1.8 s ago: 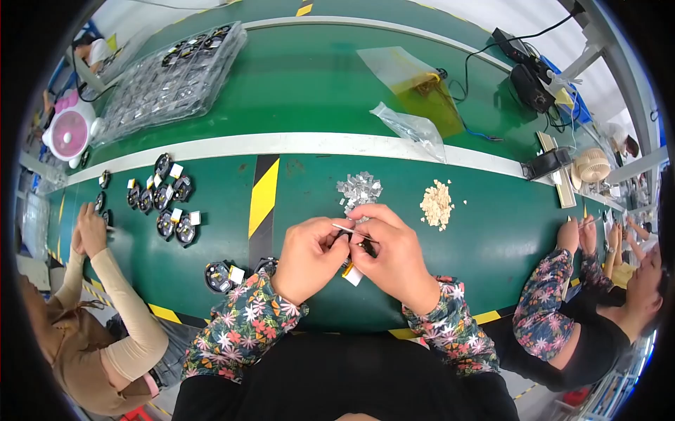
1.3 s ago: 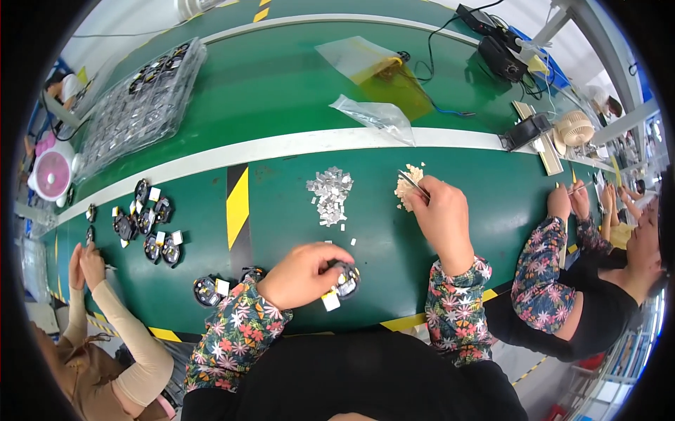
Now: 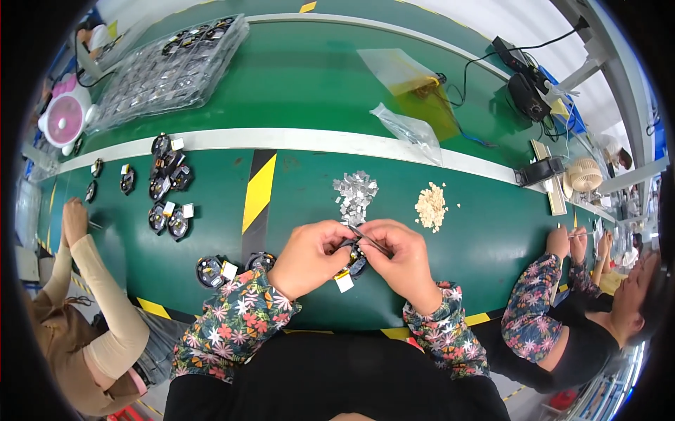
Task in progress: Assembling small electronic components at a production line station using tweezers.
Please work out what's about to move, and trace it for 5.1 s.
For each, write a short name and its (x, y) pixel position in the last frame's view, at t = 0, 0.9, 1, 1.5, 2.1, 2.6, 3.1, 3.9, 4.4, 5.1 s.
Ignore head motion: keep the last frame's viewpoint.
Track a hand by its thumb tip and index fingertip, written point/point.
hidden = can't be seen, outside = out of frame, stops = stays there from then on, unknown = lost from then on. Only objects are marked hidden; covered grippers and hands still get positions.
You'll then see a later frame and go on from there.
metal tweezers: (369, 240) (346, 254) (351, 251) (372, 235) (363, 244) (360, 242) (369, 232) (362, 238) (358, 235) (430, 216)
round black housing with battery: (352, 260) (352, 258) (351, 256) (346, 242) (345, 240) (345, 240) (348, 230) (348, 236) (346, 233) (344, 229)
left hand: (353, 251)/(359, 241) (352, 256)/(357, 240) (351, 254)/(356, 238) (346, 236)/(348, 225) (343, 234)/(345, 221) (344, 235)/(343, 222) (344, 228)/(349, 208) (348, 232)/(353, 219) (343, 228)/(350, 214) (343, 225)/(352, 209)
right hand: (369, 245)/(370, 245) (364, 250)/(367, 249) (366, 249)/(368, 247) (385, 241)/(380, 247) (372, 246)/(372, 257) (367, 244)/(368, 253) (379, 236)/(377, 243) (373, 244)/(373, 251) (367, 239)/(367, 243) (436, 212)/(416, 218)

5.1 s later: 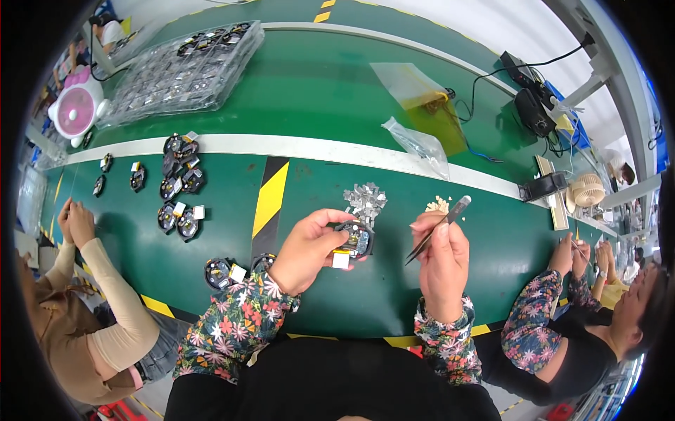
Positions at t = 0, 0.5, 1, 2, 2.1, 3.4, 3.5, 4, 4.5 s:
metal tweezers: (438, 229) (403, 252) (404, 266) (364, 239) hidden hidden hidden (394, 241) (404, 235)
round black housing with battery: (353, 240) (356, 243) (351, 243) (359, 238) (359, 241) (369, 231) (356, 231) (362, 237) (366, 237)
left hand: (353, 235)/(362, 221) (357, 240)/(361, 232) (358, 244)/(357, 232) (343, 236)/(343, 212) (341, 235)/(342, 219) (365, 234)/(369, 223) (362, 237)/(360, 225) (368, 244)/(364, 240) (374, 250)/(374, 231)
right hand: (444, 226)/(423, 231) (391, 246)/(386, 238) (384, 252)/(381, 244) (364, 247)/(367, 242) (364, 247)/(364, 241) (391, 245)/(401, 227) (376, 244)/(387, 225) (387, 242)/(391, 226) (391, 242)/(394, 229)

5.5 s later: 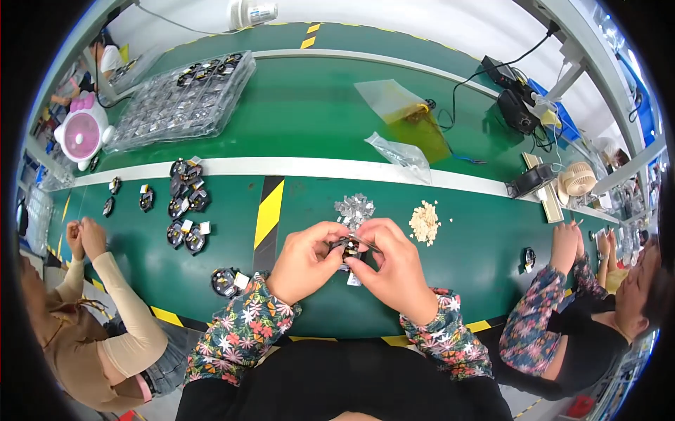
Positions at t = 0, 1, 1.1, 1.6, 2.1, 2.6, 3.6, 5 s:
metal tweezers: (366, 244) (352, 254) (352, 254) (356, 247) (360, 240) (424, 224) (382, 235) (350, 265)
round black housing with battery: (350, 250) (347, 262) stops
left hand: (344, 250)/(351, 235) (344, 260)/(354, 243) (342, 261)/(354, 243) (340, 261)/(350, 244) (339, 248)/(346, 242) (345, 259)/(354, 248) (347, 265)/(354, 254) (350, 269)/(352, 258)
right hand: (356, 261)/(365, 245) (365, 254)/(363, 248) (364, 254)/(362, 249) (365, 255)/(359, 249) (355, 253)/(359, 249) (427, 228)/(435, 229) (374, 246)/(376, 244) (360, 266)/(362, 263)

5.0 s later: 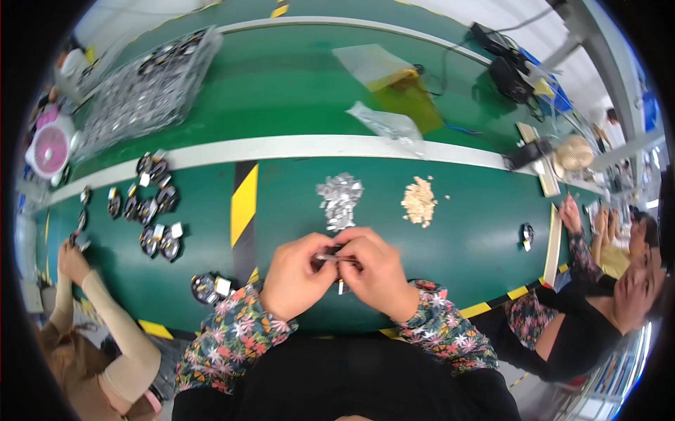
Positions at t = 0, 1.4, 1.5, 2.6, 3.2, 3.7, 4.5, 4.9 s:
metal tweezers: (337, 258) hidden hidden (345, 242) (343, 242) (345, 226) (386, 235) (379, 238)
round black housing with battery: (329, 259) (327, 257) (325, 258) (331, 245) (329, 245) (325, 237) (333, 246) (338, 247)
left hand: (337, 262)/(339, 248) (317, 251)/(322, 240) (321, 251)/(325, 240) (329, 242)/(332, 225) (322, 242)/(326, 227) (320, 232)/(326, 214) (330, 244)/(337, 227) (336, 245)/(343, 229)
right hand: (348, 257)/(350, 255) (322, 252)/(335, 243) (326, 252)/(339, 244) (359, 246)/(360, 249) (350, 248)/(354, 250) (355, 233)/(356, 235) (377, 240)/(376, 226) (368, 239)/(360, 229)

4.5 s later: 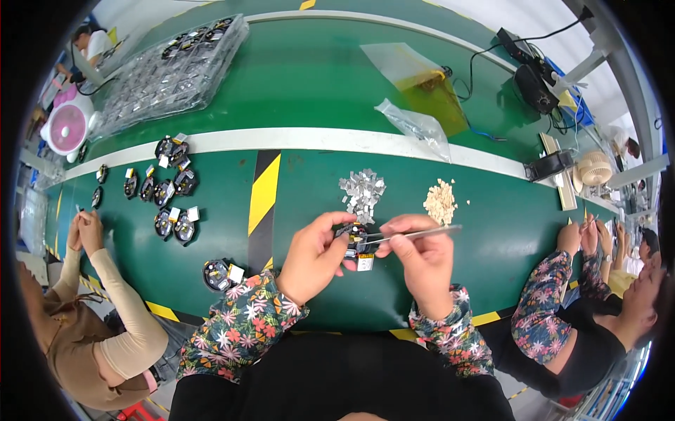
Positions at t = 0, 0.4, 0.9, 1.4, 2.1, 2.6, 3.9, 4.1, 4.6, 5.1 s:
metal tweezers: (409, 235) (402, 238) (401, 234) (365, 237) (350, 220) (391, 212) (428, 200) (423, 200) (374, 238) (389, 228)
round black housing with battery: (353, 241) (358, 243) (357, 242) (315, 238) (317, 227) (338, 212) (333, 240) (339, 235) (351, 223) (356, 228)
left hand: (351, 238)/(359, 222) (357, 240)/(366, 225) (357, 242)/(363, 225) (328, 234)/(329, 225) (323, 232)/(324, 197) (341, 217)/(343, 199) (325, 253)/(345, 227) (313, 252)/(341, 231) (349, 223)/(348, 212) (353, 234)/(353, 211)
right hand: (400, 239)/(400, 225) (391, 238)/(384, 226) (390, 232)/(383, 223) (353, 237)/(347, 230) (353, 234)/(359, 229) (380, 219)/(378, 213) (415, 208)/(410, 201) (411, 207)/(407, 200) (363, 240)/(379, 216) (377, 230)/(379, 211)

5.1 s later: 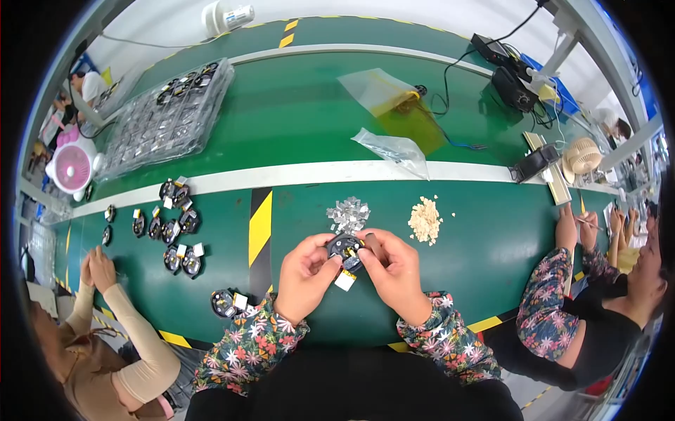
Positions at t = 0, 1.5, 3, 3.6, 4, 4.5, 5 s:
metal tweezers: (377, 249) (482, 201) (363, 256) (364, 255) (352, 258) (359, 260) hidden
round black housing with battery: (225, 303) (238, 293) (348, 266) (348, 268) (347, 270) (345, 277) (344, 271)
left hand: (344, 258)/(342, 237) (238, 282)/(236, 273) (345, 263)/(351, 245) (345, 264)/(349, 248) (345, 265)/(350, 249) (342, 263)/(351, 252) (341, 259)/(348, 252)
right hand: (366, 252)/(365, 235) (479, 213)/(478, 206) (363, 257)/(363, 248) (364, 257)/(367, 248) (363, 258)/(363, 252) (356, 267)/(359, 262) (397, 238)/(403, 236)

